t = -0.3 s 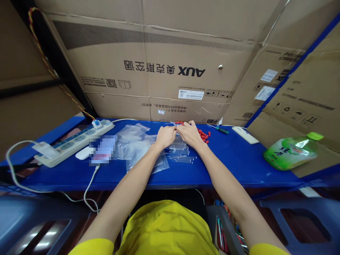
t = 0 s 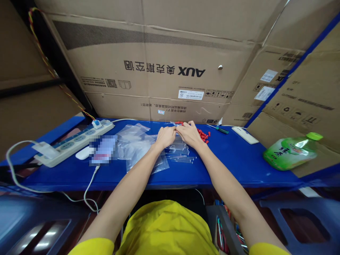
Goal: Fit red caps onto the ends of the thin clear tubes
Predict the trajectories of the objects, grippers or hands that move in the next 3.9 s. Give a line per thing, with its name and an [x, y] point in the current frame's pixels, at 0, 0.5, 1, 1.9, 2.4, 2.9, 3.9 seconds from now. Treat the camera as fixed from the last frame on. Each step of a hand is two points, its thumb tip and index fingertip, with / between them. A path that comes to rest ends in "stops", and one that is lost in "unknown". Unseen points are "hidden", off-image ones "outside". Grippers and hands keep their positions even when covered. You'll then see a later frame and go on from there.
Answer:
left hand: [175, 131]/[176, 133] [175, 131]/[177, 132] [177, 130]/[181, 132] [180, 128]/[179, 132] [173, 125]/[173, 124] [168, 126]/[172, 125] [179, 130]/[177, 124]
right hand: [176, 131]/[177, 133] [176, 131]/[178, 133] [180, 129]/[181, 131] [182, 126]/[182, 131] [183, 124]/[181, 123] [180, 131]/[179, 130] [179, 132]/[177, 131]

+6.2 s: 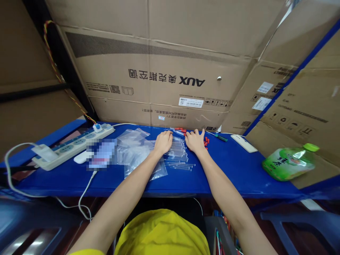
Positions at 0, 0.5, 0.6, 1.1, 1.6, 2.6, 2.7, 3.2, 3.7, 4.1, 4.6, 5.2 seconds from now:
left hand: [171, 135]/[173, 135] [171, 135]/[173, 134] [171, 134]/[173, 134] [171, 134]/[173, 134] [170, 135]/[172, 135] [175, 136]/[178, 135] [175, 137]/[178, 136] [180, 138]/[180, 141] [182, 139]/[183, 142] [183, 139]/[182, 142] [184, 138]/[183, 142] [182, 141]/[181, 145]
right hand: [186, 136]/[187, 135] [186, 136]/[185, 137] [186, 136]/[185, 137] [186, 137]/[185, 137] [186, 136]/[184, 138] [174, 135]/[176, 135] [174, 135]/[177, 136] [179, 135]/[182, 141] [184, 133]/[186, 140] [185, 131]/[188, 138] [188, 131]/[190, 138] [182, 134]/[185, 141]

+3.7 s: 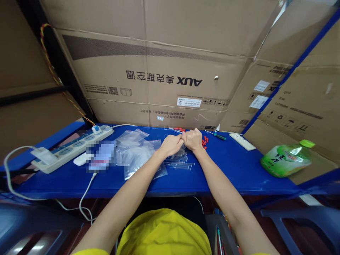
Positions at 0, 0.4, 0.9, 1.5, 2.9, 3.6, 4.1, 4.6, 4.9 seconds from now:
thin clear tube: [182, 138] [183, 137] [185, 136] [181, 138] [186, 136] [185, 135] [173, 131] stops
left hand: [181, 139]/[182, 141] [182, 139]/[181, 141] [183, 137]/[183, 142] [181, 140]/[180, 145] [187, 139]/[185, 145] [185, 136]/[184, 141] [175, 130]/[170, 139] [169, 130]/[171, 132] [167, 130]/[168, 129]
right hand: [183, 132]/[185, 139] [184, 131]/[187, 138] [187, 130]/[189, 137] [180, 134]/[184, 140] [188, 131]/[190, 139] [189, 129]/[189, 137] [204, 125]/[200, 133] [180, 132]/[179, 132] [180, 137]/[179, 136]

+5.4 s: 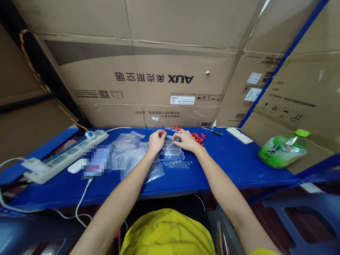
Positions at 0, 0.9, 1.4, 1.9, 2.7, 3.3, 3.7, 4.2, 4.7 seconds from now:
small red cap: hidden [204, 124] [203, 126] [191, 127] [168, 129] [169, 135] [172, 135] [177, 136] [177, 136]
thin clear tube: hidden hidden hidden hidden hidden hidden [176, 132] [184, 129] [186, 128]
left hand: [165, 133]/[166, 134] [174, 143]/[174, 143] [173, 138]/[172, 142] [170, 135]/[171, 139] [172, 133]/[171, 129] [170, 137]/[171, 136] [172, 137]/[175, 140] [177, 139]/[176, 140] [178, 139]/[177, 140]
right hand: [173, 142]/[173, 141] [203, 126]/[202, 124] [200, 125]/[199, 127] [181, 132]/[181, 131] [170, 132]/[168, 126] [176, 136]/[174, 135] [175, 129]/[174, 138] [179, 128]/[177, 138] [183, 124]/[183, 137]

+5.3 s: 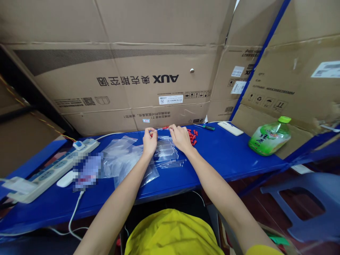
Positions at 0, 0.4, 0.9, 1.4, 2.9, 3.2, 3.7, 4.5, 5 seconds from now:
thin clear tube: [160, 130] [156, 135] [157, 137] [163, 133] [157, 131] [157, 129] [159, 131] hidden hidden
small red cap: hidden hidden hidden hidden hidden hidden hidden [178, 122] [160, 130]
left hand: [156, 130]/[155, 131] [148, 132]/[150, 132] [154, 132]/[155, 134] [159, 131]/[164, 139] [153, 132]/[158, 137] [152, 132]/[158, 137] [150, 131]/[156, 135] [165, 134]/[164, 126] [162, 132]/[163, 132]
right hand: [170, 129]/[168, 130] [163, 142]/[163, 141] [163, 142]/[162, 142] [170, 132]/[169, 132] [164, 131]/[163, 130] [164, 130]/[162, 129] [167, 130]/[165, 130] [174, 122]/[170, 122] [165, 133]/[163, 133]

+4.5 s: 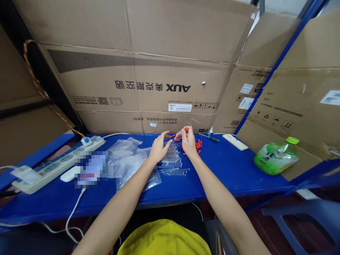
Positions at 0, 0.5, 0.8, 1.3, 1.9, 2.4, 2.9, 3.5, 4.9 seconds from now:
small red cap: [186, 130] [167, 136] [167, 136] [168, 138] [166, 139] [168, 142] [172, 142] hidden [174, 144]
thin clear tube: hidden hidden hidden hidden hidden [174, 142] [177, 139] [180, 138] [184, 136]
left hand: [171, 140]/[171, 132] [169, 138]/[170, 137] [169, 138]/[170, 138] [165, 135]/[167, 139] [165, 136]/[166, 141] [169, 142]/[170, 144] [172, 141]/[174, 143] [173, 145]/[177, 147] [174, 142]/[174, 148]
right hand: [182, 130]/[178, 129] [171, 139]/[169, 139] [171, 139]/[170, 140] [168, 139]/[169, 140] [170, 141]/[169, 141] [172, 141]/[172, 138] [181, 128]/[184, 135] [174, 135]/[174, 146] [176, 134]/[181, 144]

